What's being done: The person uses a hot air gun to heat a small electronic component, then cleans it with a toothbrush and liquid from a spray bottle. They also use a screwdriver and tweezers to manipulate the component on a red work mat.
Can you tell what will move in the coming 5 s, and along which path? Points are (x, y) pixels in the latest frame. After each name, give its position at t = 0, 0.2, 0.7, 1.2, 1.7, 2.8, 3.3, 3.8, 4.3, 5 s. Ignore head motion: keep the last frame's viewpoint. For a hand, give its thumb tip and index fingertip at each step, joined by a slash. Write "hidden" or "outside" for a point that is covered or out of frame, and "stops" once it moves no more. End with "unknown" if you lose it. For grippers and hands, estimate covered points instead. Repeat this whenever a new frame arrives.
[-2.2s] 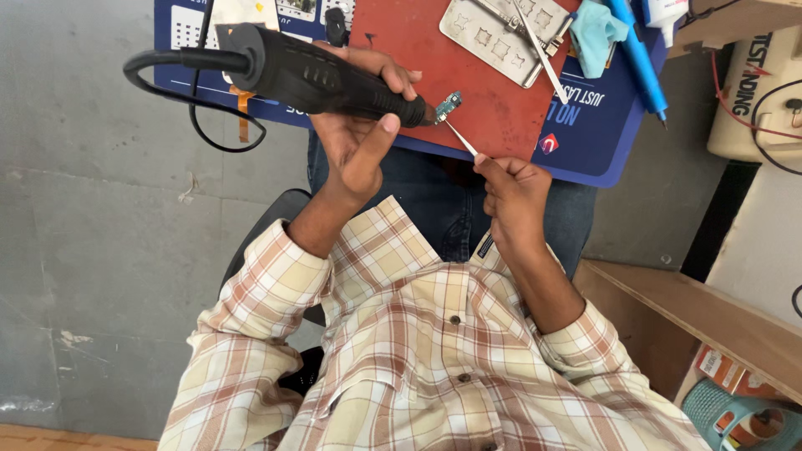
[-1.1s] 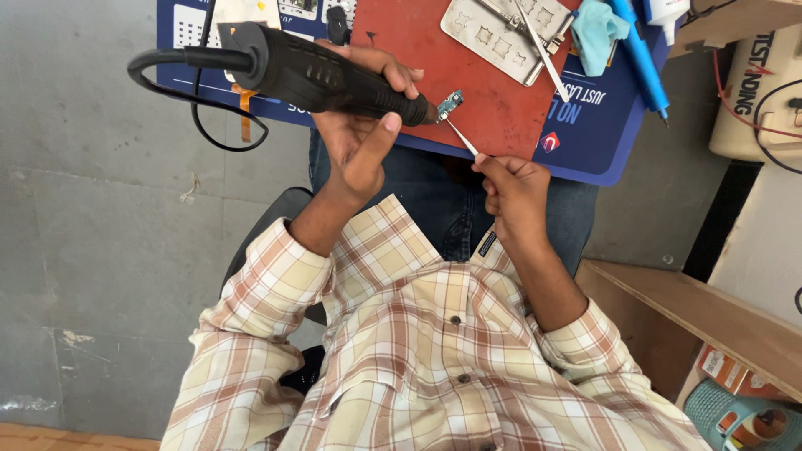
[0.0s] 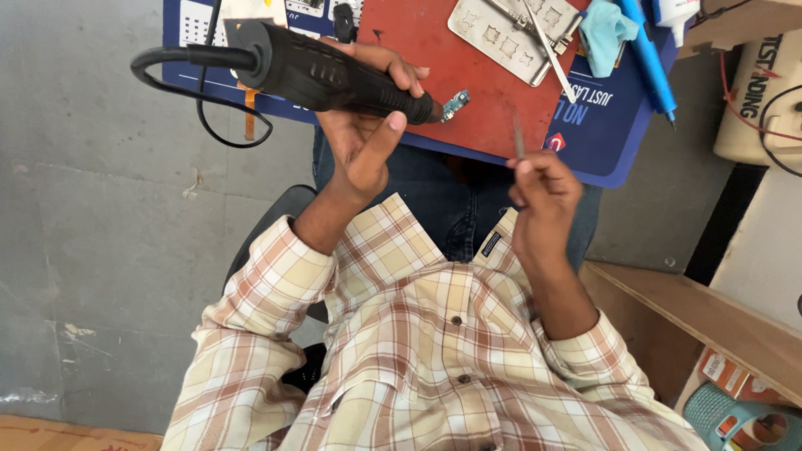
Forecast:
metal tweezers: (519, 144) (557, 154) (515, 178) (477, 234) (585, 116) (585, 116) (585, 116) (596, 135) (496, 156) (482, 146)
right hand: (526, 165)/(520, 169) (548, 156)/(545, 158) (498, 165)/(506, 167) (462, 247)/(461, 238) (545, 161)/(627, 75) (600, 220)/(614, 191) (574, 159)/(587, 162) (589, 163)/(597, 163) (507, 182)/(511, 178) (491, 173)/(494, 174)

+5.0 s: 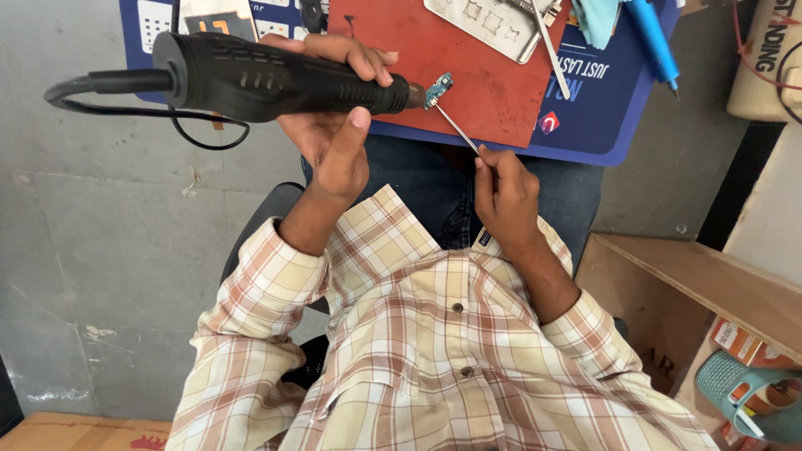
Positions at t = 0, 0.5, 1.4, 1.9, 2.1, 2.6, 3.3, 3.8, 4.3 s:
black hot air gun: (283, 83) (284, 83) (300, 83) (303, 86) (299, 89) (295, 91) (296, 91) (288, 91) (295, 91)
left hand: (366, 113)/(303, 44) (365, 110)/(306, 45) (377, 115)/(319, 45) (383, 115)/(322, 46) (381, 117)/(320, 50) (379, 118)/(318, 54) (379, 120)/(316, 55) (374, 119)/(309, 53) (380, 120)/(317, 54)

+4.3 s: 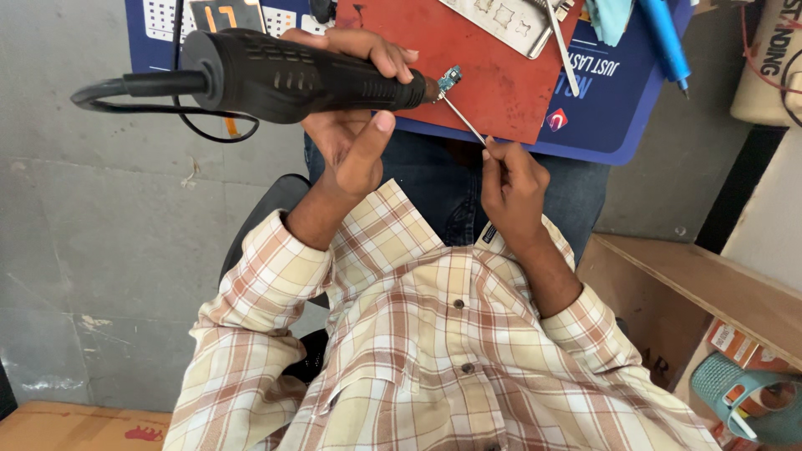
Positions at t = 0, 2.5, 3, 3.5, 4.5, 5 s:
small teal circuit board: (447, 81) (447, 49) (437, 50) (421, 69) (447, 17) (463, 18)
metal tweezers: (469, 125) (468, 97) (469, 94) (468, 100) (489, 73) (505, 87)
right hand: (488, 148)/(489, 150) (488, 123)/(491, 127) (488, 124)/(492, 122) (490, 123)/(492, 121) (497, 105)/(490, 102) (516, 134)/(506, 132)

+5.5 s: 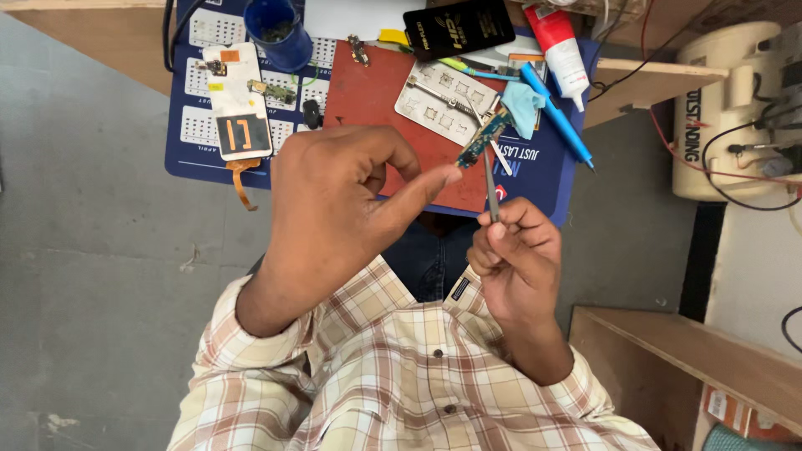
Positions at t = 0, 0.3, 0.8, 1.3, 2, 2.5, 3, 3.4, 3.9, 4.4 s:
small teal circuit board: (484, 138) (482, 131) (436, 130) (405, 106) (418, 103) (419, 105) (413, 100) (436, 112) (442, 111) (446, 115)
metal tweezers: (491, 192) (505, 187) (456, 176) (408, 175) (402, 141) (404, 143) (398, 139) (413, 148) stops
clear spray bottle: outside outside outside outside (476, 120) (466, 144) (483, 149) (484, 153) (492, 171) (496, 177)
left hand: (449, 170)/(404, 179) (446, 180)/(392, 193) (472, 209)/(481, 194) (410, 177)/(421, 193) (399, 156)/(409, 176) (403, 154)/(410, 175) (389, 159)/(387, 145) (402, 165)/(405, 167) (405, 169)/(415, 176) (405, 172)/(416, 177)
right hand: (499, 227)/(492, 225) (508, 212)/(514, 209) (467, 205)/(469, 213) (571, 43)/(637, 17) (445, 133)/(462, 77) (435, 136)/(444, 91) (459, 149)/(468, 108) (454, 146)/(477, 111) (459, 158)/(491, 127) (464, 161)/(513, 130)

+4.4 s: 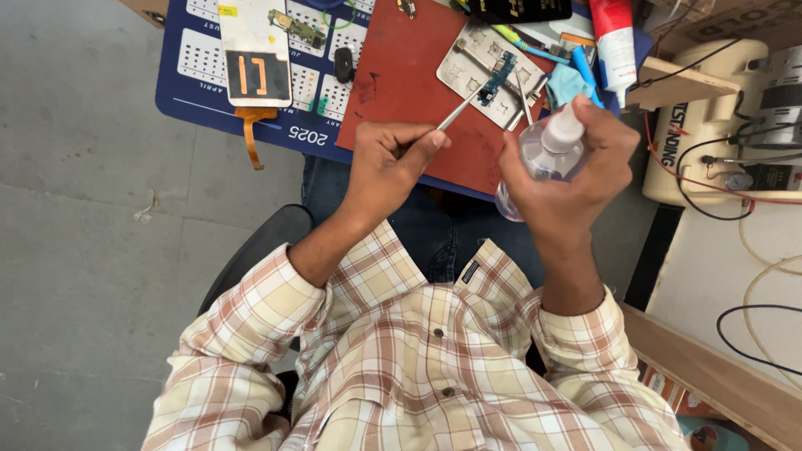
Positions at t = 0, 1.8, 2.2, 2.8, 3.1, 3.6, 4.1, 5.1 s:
small teal circuit board: (497, 78) (424, 116) (422, 122) stops
metal tweezers: (454, 114) (389, 128) (392, 133) (397, 135) (386, 135) (383, 144) (364, 133) (396, 111)
clear spray bottle: (545, 157) (610, 162) stops
blue and green toothbrush: (524, 45) hidden hidden (492, 164) (483, 176) (497, 173) stops
left hand: (437, 135)/(447, 143) (377, 133)/(370, 152) (379, 137)/(372, 153) (384, 139)/(379, 154) (387, 145)/(374, 129) (388, 150)/(381, 137) (372, 135)/(362, 124) (413, 121)/(406, 112)
right hand: (511, 134)/(585, 109) (493, 38)/(503, 31) unknown

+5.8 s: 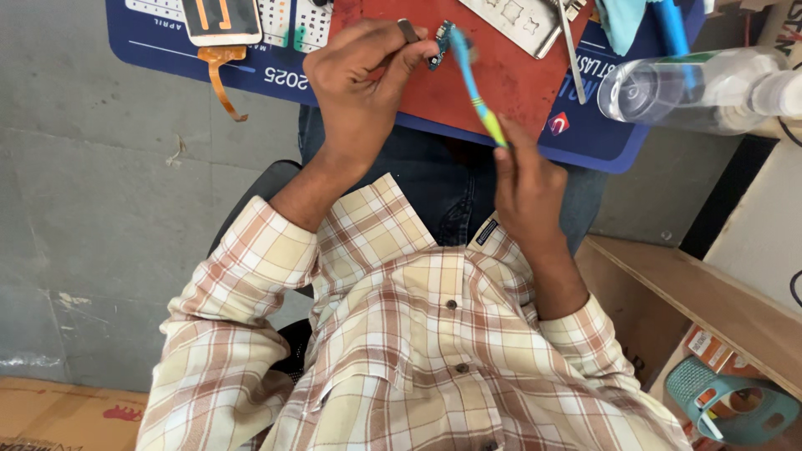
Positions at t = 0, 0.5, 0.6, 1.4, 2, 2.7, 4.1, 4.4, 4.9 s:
metal tweezers: (407, 30) (418, 27) (416, 30) (419, 47) (419, 42) (417, 37) (418, 44) (417, 34) (415, 29)
blue and green toothbrush: (485, 110) (469, 102) (476, 82) (468, 71) (465, 99) (451, 98) (444, 78) (438, 111) (440, 96)
right hand: (504, 147)/(508, 127) (488, 126)/(481, 126) (493, 120)/(487, 125) (488, 111)/(488, 102) (470, 144)/(473, 94) (459, 151)/(459, 98) (449, 143)/(451, 85) (447, 164)/(446, 111) (446, 155)/(448, 105)

